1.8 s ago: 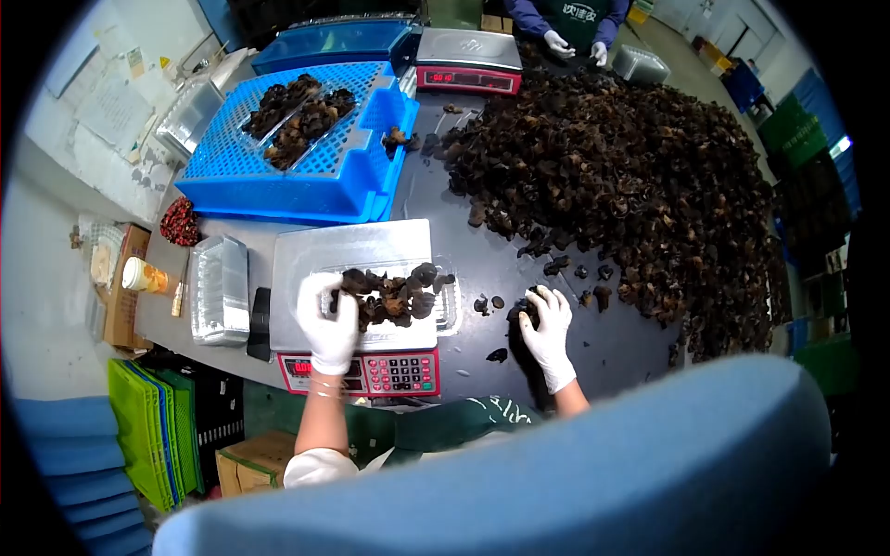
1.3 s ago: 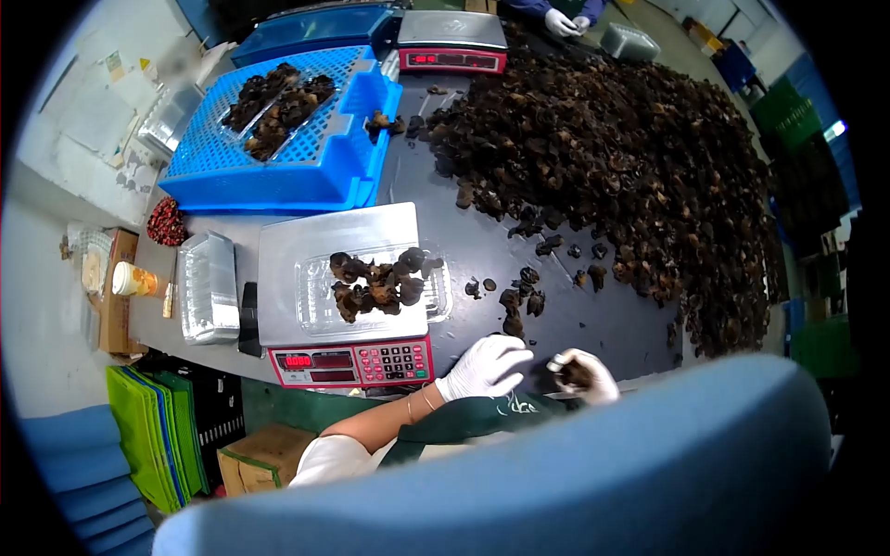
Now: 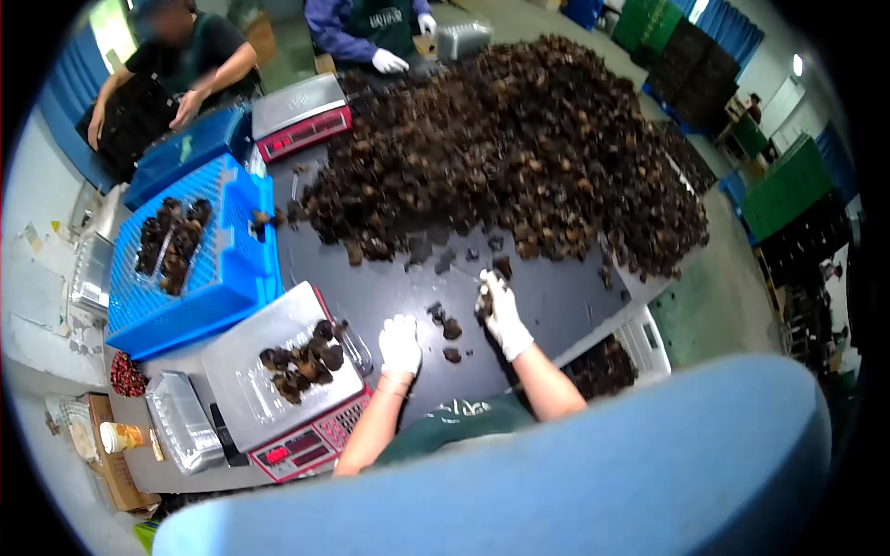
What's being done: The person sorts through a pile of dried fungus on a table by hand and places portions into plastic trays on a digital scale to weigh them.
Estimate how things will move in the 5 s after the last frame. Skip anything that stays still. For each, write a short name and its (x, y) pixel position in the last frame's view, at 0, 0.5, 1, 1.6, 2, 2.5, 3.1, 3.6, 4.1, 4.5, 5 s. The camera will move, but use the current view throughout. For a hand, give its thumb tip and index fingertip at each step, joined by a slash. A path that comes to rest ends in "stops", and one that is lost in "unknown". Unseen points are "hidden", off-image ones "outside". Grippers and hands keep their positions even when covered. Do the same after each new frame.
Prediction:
handful of dark fungus: (451, 329) (451, 329) (415, 351) (287, 393) (229, 368) (207, 351) hidden hidden hidden hidden hidden
left hand: (416, 331)/(412, 326) (462, 366)/(459, 351) (416, 350)/(432, 343) (375, 356)/(385, 355) (262, 358)/(256, 353) (307, 380)/(298, 372) (295, 387)/(277, 380) (325, 380)/(316, 373) (437, 367)/(420, 332) (475, 332)/(456, 305) (559, 444)/(573, 439)
right hand: (486, 274)/(487, 283) (468, 317)/(468, 307) (427, 366)/(420, 342) (416, 334)/(411, 314) (382, 348)/(382, 338) (584, 342)/(589, 341) (326, 362)/(314, 354) (437, 365)/(430, 363) (401, 354)/(395, 336) (579, 348)/(583, 347) (586, 461)/(586, 462)

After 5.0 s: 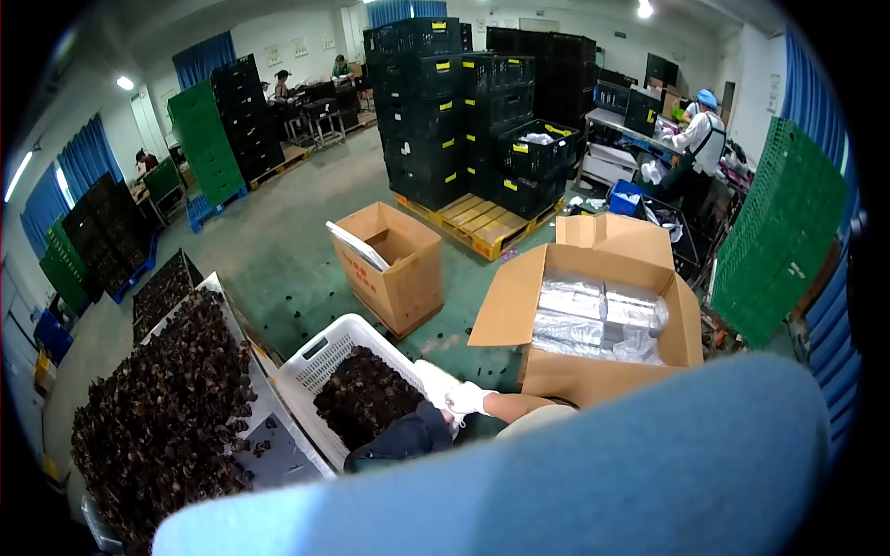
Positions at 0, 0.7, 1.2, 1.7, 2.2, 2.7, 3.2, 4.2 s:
left hand: (424, 475)/(418, 457) outside outside outside outside outside outside outside
right hand: (444, 411)/(445, 409) (280, 513)/(277, 512) (242, 535)/(227, 522) outside/(236, 545) outside outside (319, 539)/(304, 537) outside

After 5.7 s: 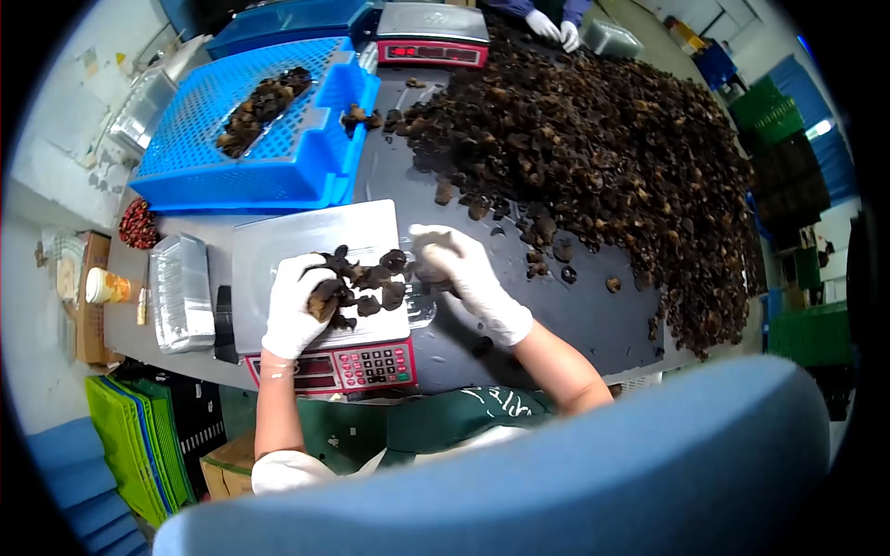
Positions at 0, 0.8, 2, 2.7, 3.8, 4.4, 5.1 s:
left hand: (331, 297)/(331, 275) (252, 317)/(236, 268) (355, 310)/(338, 260) (278, 307)/(254, 266) (221, 325)/(209, 307) (201, 354)/(187, 338) (282, 313)/(268, 292)
right hand: (430, 247)/(414, 236) (409, 286)/(398, 257) (403, 280)/(381, 261) (428, 290)/(421, 273) (405, 248)/(392, 220) (455, 201)/(448, 182) (426, 313)/(417, 303)

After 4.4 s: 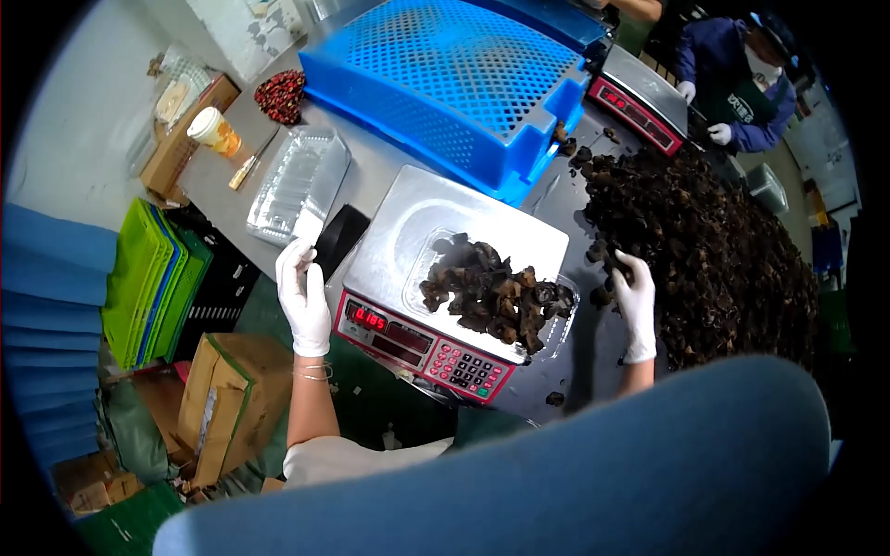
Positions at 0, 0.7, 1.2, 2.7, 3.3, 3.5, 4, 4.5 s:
clear plastic tray: (491, 295) (497, 296) (488, 167) (420, 32) stops
clear plastic tray: hidden hidden hidden (306, 179) (444, 261) stops
handful of brown fungus: hidden hidden hidden (623, 345) (622, 353) (609, 359) (586, 274) (580, 263)
left hand: (312, 268)/(307, 243) (421, 278)/(418, 249) (401, 170)/(404, 153) (298, 184)/(294, 175) (415, 297)/(418, 290) (441, 320)/(450, 307) (550, 409)/(566, 372) (546, 411)/(566, 372)
right hand: (616, 272)/(620, 253) (554, 356)/(546, 342) (568, 206)/(558, 191) (628, 351)/(671, 352) (632, 359)/(649, 354) (623, 366)/(633, 360) (596, 282)/(627, 265) (593, 269)/(605, 252)

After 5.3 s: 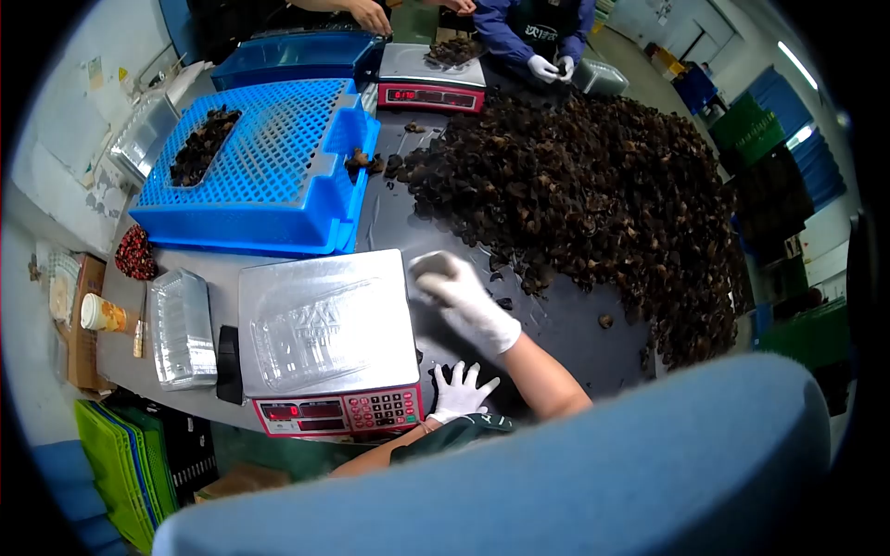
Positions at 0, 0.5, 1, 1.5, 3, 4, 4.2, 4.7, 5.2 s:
handful of brown fungus: (430, 281) (333, 326) (335, 325) (335, 325) hidden hidden hidden hidden hidden
left hand: (482, 411)/(495, 378) (477, 401)/(479, 387) (471, 401)/(470, 391) (474, 407)/(475, 399) (355, 347)/(344, 302) (474, 386)/(473, 370) (472, 389)/(470, 372) (475, 380)/(481, 368) (512, 393)/(518, 386)
right hand: (420, 280)/(414, 266) (365, 350)/(349, 304) (481, 314)/(476, 302) (431, 361)/(426, 355) (604, 388)/(605, 385) (550, 291)/(555, 279) (539, 281)/(539, 275) (616, 388)/(619, 382) (542, 326)/(549, 309)

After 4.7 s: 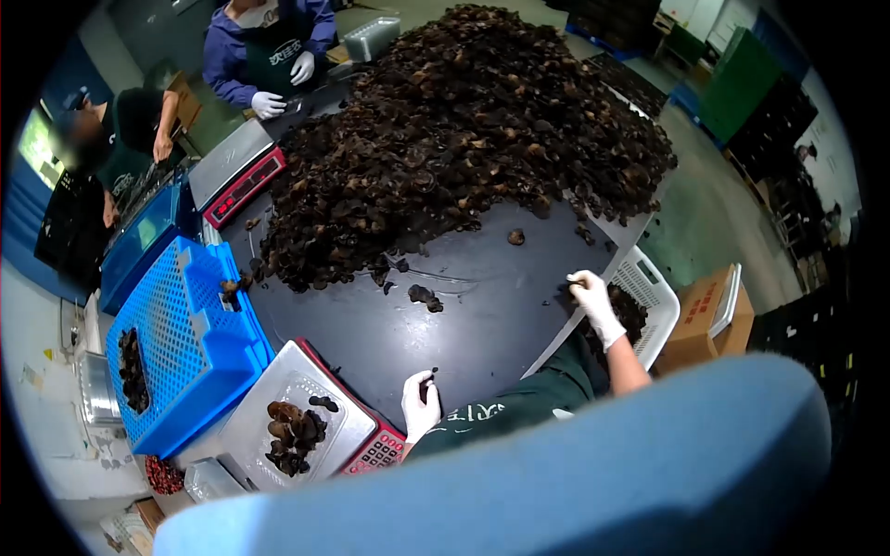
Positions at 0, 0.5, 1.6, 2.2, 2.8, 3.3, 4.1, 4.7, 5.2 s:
handful of dark fungus: hidden (430, 299) (389, 282) (449, 372) (431, 374) (256, 454) (268, 452) hidden hidden
dark fungus piece: hidden hidden hidden hidden hidden (389, 264) (279, 407) (251, 416) (251, 416)
left hand: (430, 385)/(427, 372) (469, 372)/(470, 362) (392, 283)/(388, 274) (426, 352)/(450, 349) (417, 365)/(426, 356) (258, 449)/(250, 442) (275, 454)/(252, 446) (262, 462)/(243, 456) (259, 466)/(246, 454)
right hand: (570, 288)/(568, 280) (446, 300)/(442, 280) (508, 232)/(514, 223) (443, 374)/(442, 362) (412, 334)/(405, 307) (393, 271)/(390, 249) (300, 400)/(283, 384) (385, 290)/(382, 269) (335, 352)/(314, 347)

